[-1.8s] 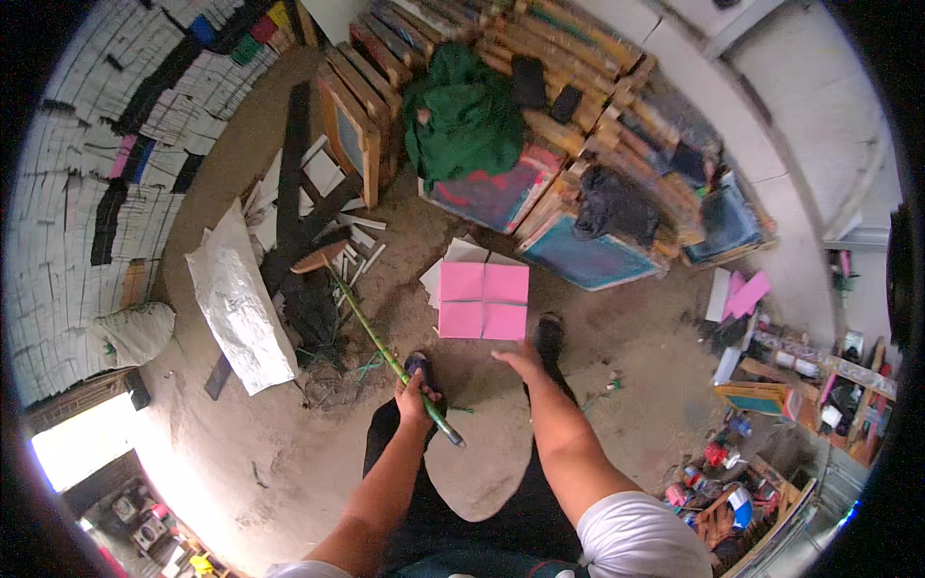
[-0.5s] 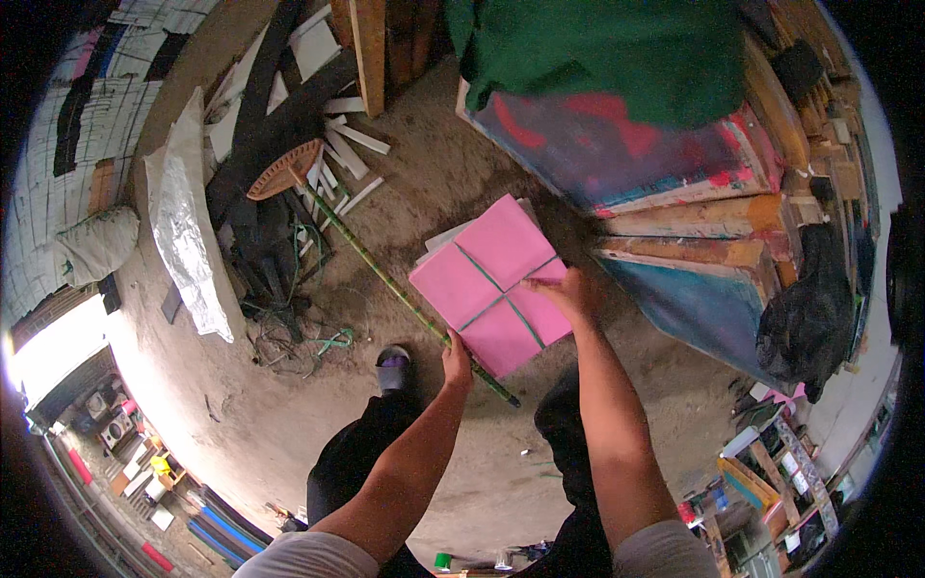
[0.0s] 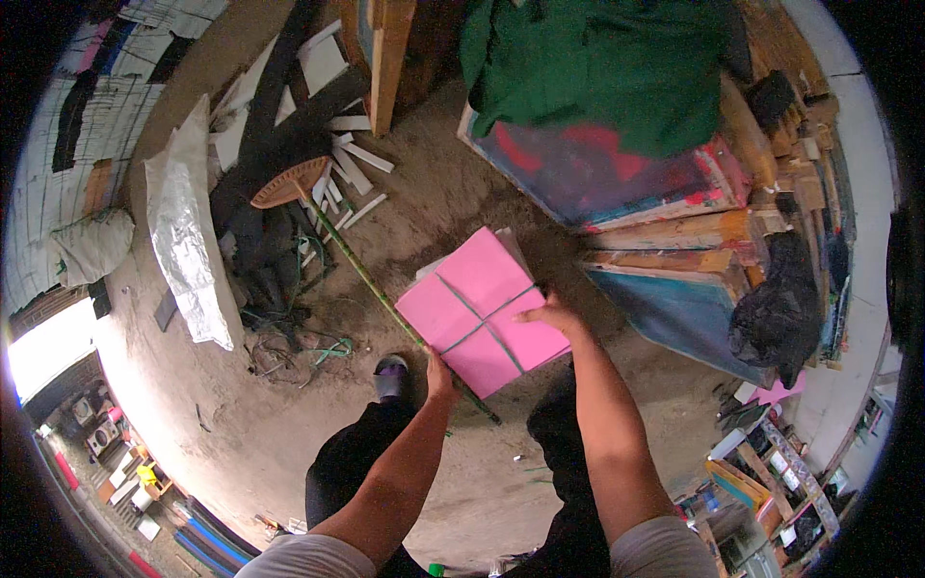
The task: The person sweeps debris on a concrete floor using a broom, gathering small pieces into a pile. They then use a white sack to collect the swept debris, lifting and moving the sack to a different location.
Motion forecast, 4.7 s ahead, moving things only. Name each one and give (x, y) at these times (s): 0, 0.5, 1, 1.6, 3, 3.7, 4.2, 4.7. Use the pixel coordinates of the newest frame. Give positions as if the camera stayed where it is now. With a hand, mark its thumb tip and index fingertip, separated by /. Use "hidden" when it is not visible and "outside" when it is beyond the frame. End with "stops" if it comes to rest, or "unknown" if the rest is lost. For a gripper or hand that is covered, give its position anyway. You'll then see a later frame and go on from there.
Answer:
broom with green handle: (370, 282) (299, 336) (88, 362) (322, 480) (535, 479) (436, 548) outside (642, 559)
tied bundle of pink sheets: (481, 314) (404, 412) (575, 476) hidden (862, 174) (865, 186) stops
left hand: (427, 341)/(445, 340) (342, 416)/(376, 412) (201, 501)/(253, 480) outside/(530, 549) outside/(580, 556) outside/(498, 574) outside (518, 577)/(506, 565)
right hand: (518, 316)/(534, 285) (491, 430)/(501, 352) (689, 486)/(677, 397) unknown

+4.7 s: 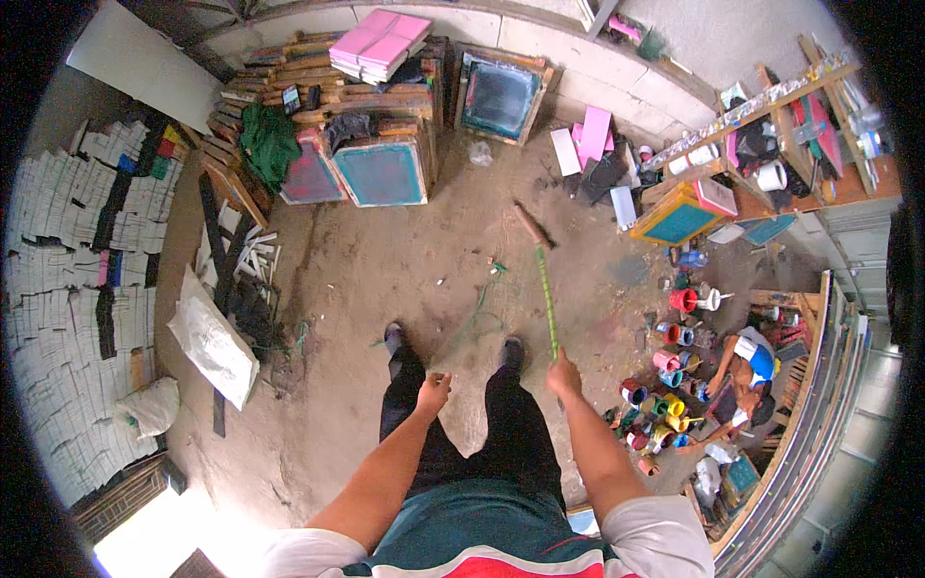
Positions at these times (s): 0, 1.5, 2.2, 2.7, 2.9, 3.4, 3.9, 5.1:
broom with green handle: (548, 298) (384, 366) (417, 297) (359, 302) (400, 291) (384, 288) (351, 250) (320, 306)
left hand: (449, 373)/(444, 377) (389, 435)/(398, 436) (413, 357)/(423, 360) (393, 369)/(410, 366) (403, 363)/(418, 361) (379, 374)/(396, 374) (370, 338)/(386, 339) (397, 343)/(412, 342)
right hand: (553, 363)/(561, 350) (392, 408)/(396, 406) (427, 346)/(435, 335) (410, 323)/(411, 321) (465, 295)/(460, 286) (449, 293)/(446, 282) (380, 268)/(390, 269) (365, 296)/(363, 288)

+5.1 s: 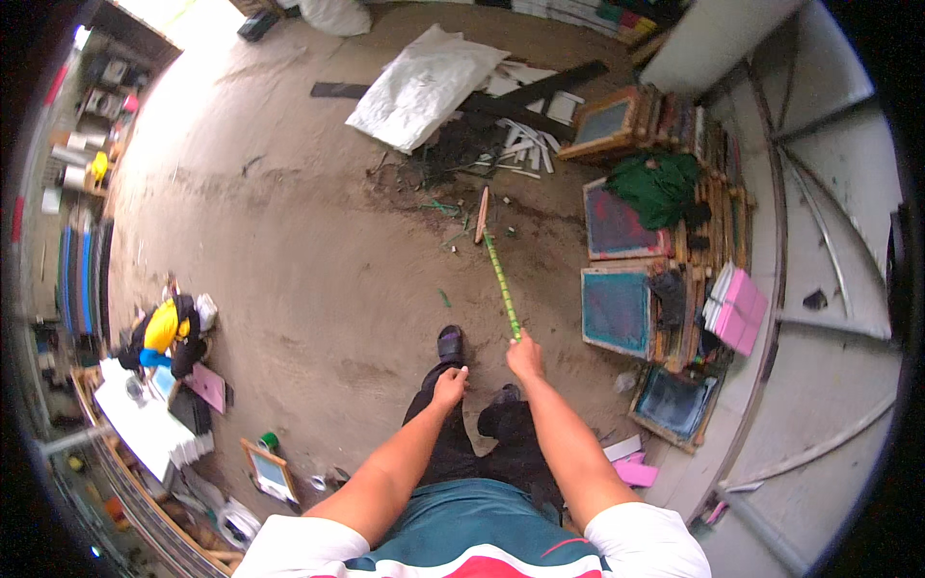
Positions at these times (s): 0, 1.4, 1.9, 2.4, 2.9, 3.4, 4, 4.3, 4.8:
broom with green handle: (500, 282) (489, 417) (476, 341) (449, 326) (471, 180) (439, 222) (366, 198) (382, 151) (273, 162)
left hand: (466, 368)/(466, 376) (535, 423)/(543, 424) (522, 435)/(531, 433) (510, 406)/(519, 406) (488, 336)/(495, 341) (466, 320)/(475, 329) (396, 318)/(405, 326) (349, 313)/(358, 323) (299, 258)/(307, 267)
right hand: (516, 342)/(521, 333) (553, 396)/(542, 389) (534, 327)/(528, 321) (511, 301)/(502, 297) (525, 179)/(524, 178) (495, 204)/(494, 206) (418, 193)/(420, 192) (421, 151)/(427, 149) (307, 166)/(309, 161)

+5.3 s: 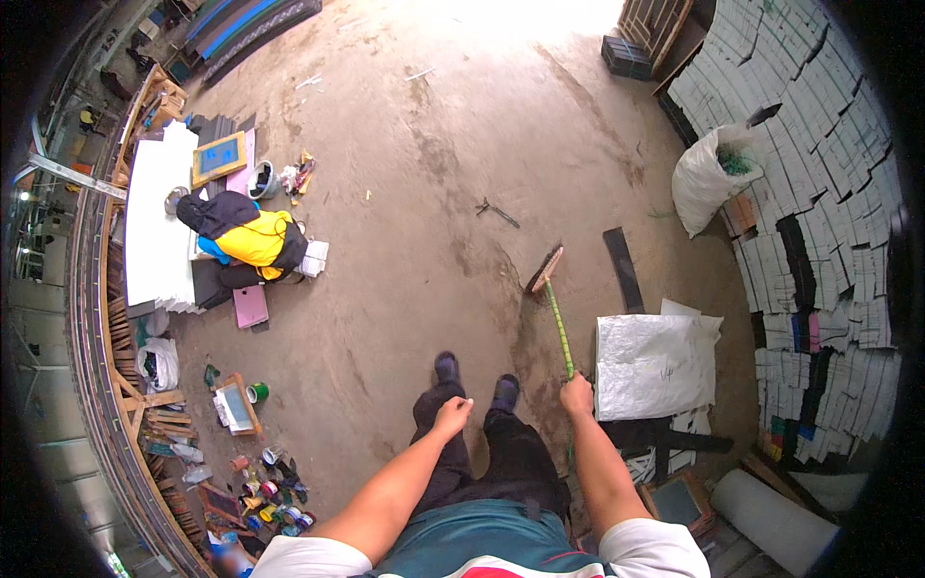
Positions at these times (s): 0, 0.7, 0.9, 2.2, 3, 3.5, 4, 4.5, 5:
broom with green handle: (559, 324) (537, 237) (562, 232) (340, 62) (272, 85) (311, 40) (298, 46) (292, 50) (323, 27)
white strip scraps: (308, 82) (308, 82) (308, 82) (308, 82) (308, 82) (301, 77) (321, 72) (381, 46) (381, 46)
left hand: (471, 400)/(468, 406) (421, 272)/(418, 280) (427, 255)/(423, 264) (374, 94)/(376, 104) (301, 85)/(304, 89) (302, 59)/(305, 66) (288, 68)/(287, 74) (283, 71)/(283, 78) (279, 53)/(279, 60)
right hand: (569, 382)/(572, 374) (559, 282)/(562, 280) (574, 279)/(579, 280) (377, 56)/(379, 58) (294, 76)/(292, 80) (331, 29)/(331, 33) (310, 41)/(312, 44) (301, 46)/(305, 49) (319, 30)/(325, 31)

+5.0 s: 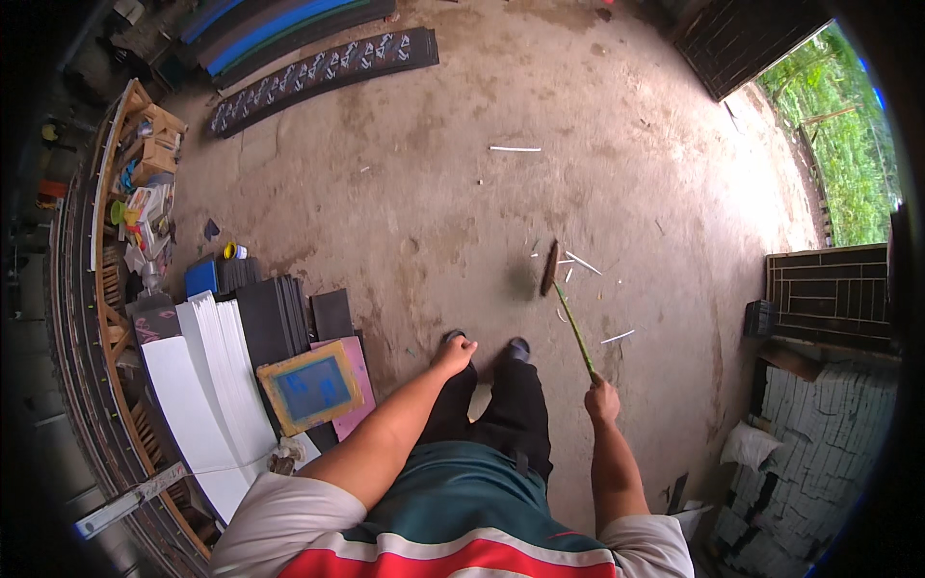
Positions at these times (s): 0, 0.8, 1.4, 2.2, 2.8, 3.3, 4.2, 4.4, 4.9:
broom with green handle: (572, 325) (548, 254) (507, 213) (363, 174) (323, 195) (380, 168) (494, 159) (471, 143) (542, 179)
long white strip: (515, 149) (515, 149) (515, 149) (515, 149) (515, 149) (515, 149) (515, 149) (515, 149) (564, 143)
left hand: (475, 343)/(467, 346) (457, 289)/(449, 297) (445, 253)/(439, 261) (359, 228)/(354, 238) (350, 232)/(349, 243) (345, 227)/(342, 238) (420, 194)/(414, 201) (432, 185)/(425, 192) (447, 179)/(438, 183)
right hand: (594, 388)/(592, 375) (567, 313)/(567, 306) (523, 264)/(524, 260) (399, 207)/(399, 204) (362, 226)/(362, 219) (416, 199)/(415, 193) (501, 207)/(503, 202) (485, 195)/(485, 191) (539, 228)/(541, 226)

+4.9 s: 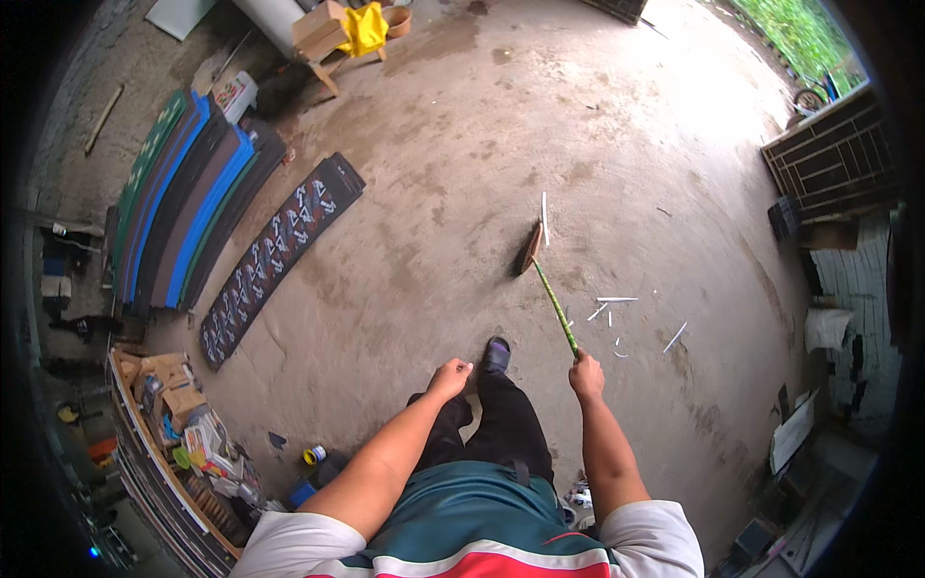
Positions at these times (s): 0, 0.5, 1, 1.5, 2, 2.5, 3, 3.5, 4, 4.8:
broom with green handle: (555, 303) (549, 301) (547, 239) (595, 262) (479, 148) (604, 162) (600, 147) (606, 90) (656, 143) (693, 211)
long white strip: (545, 218) (564, 213) (559, 212) (591, 244) (614, 270) stops
left hand: (471, 365)/(464, 367) (480, 355)/(470, 353) (438, 299)/(432, 300) (449, 281)/(440, 281) (449, 247)/(441, 254) (521, 184)/(512, 191) (540, 171)/(527, 179) (559, 123)/(548, 128) (568, 106)/(555, 109) (603, 135)/(591, 134)
right hand: (578, 363)/(576, 352) (567, 363)/(566, 353) (546, 305)/(553, 298) (575, 314)/(581, 308) (504, 200)/(501, 193) (615, 210)/(615, 207) (609, 191)/(610, 192) (611, 130)/(613, 130) (650, 175)/(652, 178) (688, 245)/(687, 250)

